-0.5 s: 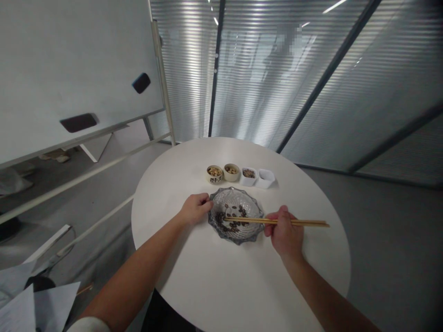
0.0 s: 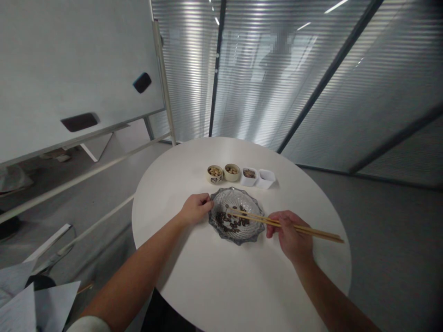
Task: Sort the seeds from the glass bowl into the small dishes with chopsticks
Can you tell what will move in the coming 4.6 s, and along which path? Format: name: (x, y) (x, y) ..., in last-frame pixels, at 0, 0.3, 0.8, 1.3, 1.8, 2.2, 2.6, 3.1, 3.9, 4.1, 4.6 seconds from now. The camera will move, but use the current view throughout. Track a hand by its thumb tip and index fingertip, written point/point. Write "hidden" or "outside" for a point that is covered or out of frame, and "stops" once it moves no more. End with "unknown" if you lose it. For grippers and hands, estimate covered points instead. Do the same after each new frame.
pair of wooden chopsticks: (285, 225) (288, 224) (286, 226) (284, 225) (289, 224) (329, 190) (318, 185) (285, 214) (270, 210) stops
small dark seed: hidden hidden hidden hidden (234, 214) (268, 175) hidden hidden hidden hidden hidden
right hand: (279, 213)/(271, 221) (278, 216)/(276, 218) (273, 218)/(268, 222) (273, 214)/(270, 219) (280, 213)/(275, 216) (320, 177)/(316, 184) (310, 174)/(306, 179) (271, 203)/(267, 210) (258, 200)/(257, 206) stops

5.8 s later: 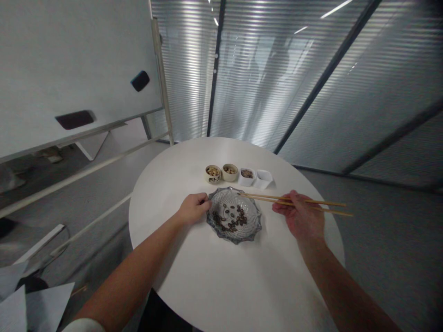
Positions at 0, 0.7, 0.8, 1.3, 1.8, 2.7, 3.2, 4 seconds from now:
pair of wooden chopsticks: (296, 201) (317, 185) (310, 190) (275, 209) (275, 210) (313, 182) (278, 203) (282, 204)
small dark seed: (240, 194) (265, 174) hidden hidden hidden hidden hidden hidden
right hand: (292, 194)/(289, 197) (310, 174)/(308, 180) (306, 180)/(304, 185) (268, 200)/(264, 205) (266, 199)/(263, 205) (307, 171)/(305, 177) (270, 194)/(267, 198) (277, 194)/(274, 199)

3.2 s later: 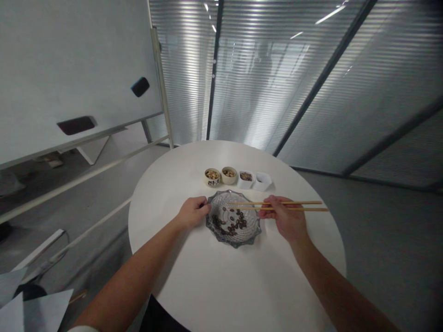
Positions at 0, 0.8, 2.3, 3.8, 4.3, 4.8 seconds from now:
pair of wooden chopsticks: (277, 206) (281, 206) (282, 208) (280, 205) (319, 183) (298, 196)
small dark seed: hidden hidden (236, 209) (234, 208) (262, 177) hidden
right hand: (269, 197)/(266, 200) (276, 196)/(273, 202) (272, 197)/(271, 204) (271, 195)/(269, 201) (310, 171)/(308, 179) (291, 185)/(287, 191)

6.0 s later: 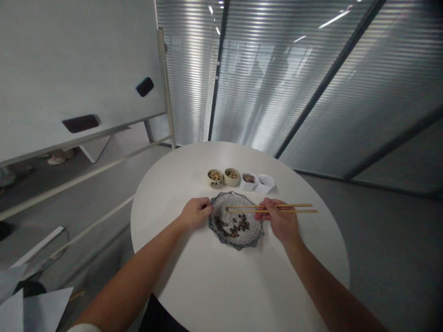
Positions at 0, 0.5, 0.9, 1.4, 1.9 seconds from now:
pair of wooden chopsticks: (271, 208) (325, 187) (316, 188) (289, 218) (284, 220)
small dark seed: (227, 208) (266, 178) hidden hidden hidden
right hand: (264, 198)/(260, 204) (315, 176)/(316, 183) (310, 179)/(309, 185) (280, 208)/(276, 213) (276, 209)/(273, 216)

